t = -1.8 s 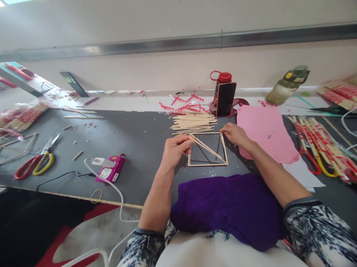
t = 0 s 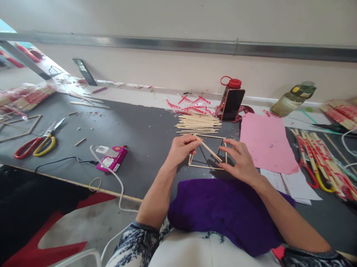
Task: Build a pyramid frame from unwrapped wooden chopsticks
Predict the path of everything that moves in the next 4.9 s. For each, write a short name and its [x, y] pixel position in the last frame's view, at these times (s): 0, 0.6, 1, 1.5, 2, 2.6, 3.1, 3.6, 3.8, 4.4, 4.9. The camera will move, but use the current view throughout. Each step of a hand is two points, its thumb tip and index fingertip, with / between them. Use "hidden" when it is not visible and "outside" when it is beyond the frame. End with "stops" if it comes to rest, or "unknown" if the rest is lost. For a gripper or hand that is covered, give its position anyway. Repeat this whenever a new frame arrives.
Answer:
single wooden chopstick: [210, 150] [210, 149] [213, 145] [212, 139] [213, 138] [214, 136] [214, 136] [215, 139] stops
right hand: [221, 163]/[219, 149] [221, 158]/[218, 152] [225, 151]/[222, 148] [229, 145]/[227, 141] [229, 141]/[228, 139] [230, 137]/[227, 137] stops

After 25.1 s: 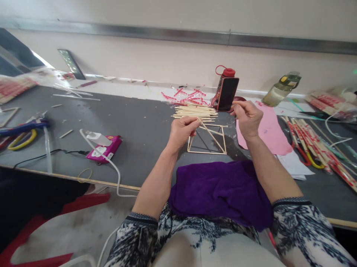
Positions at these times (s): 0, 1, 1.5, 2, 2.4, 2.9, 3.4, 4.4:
left hand: [201, 122]/[202, 126] [201, 122]/[202, 125] [201, 123]/[203, 127] [200, 123]/[202, 124] [200, 124]/[201, 119] [198, 123]/[199, 120] [198, 123]/[199, 120] [194, 120]/[197, 120]
right hand: [236, 106]/[232, 104] [231, 132]/[226, 129] [207, 129]/[204, 130] stops

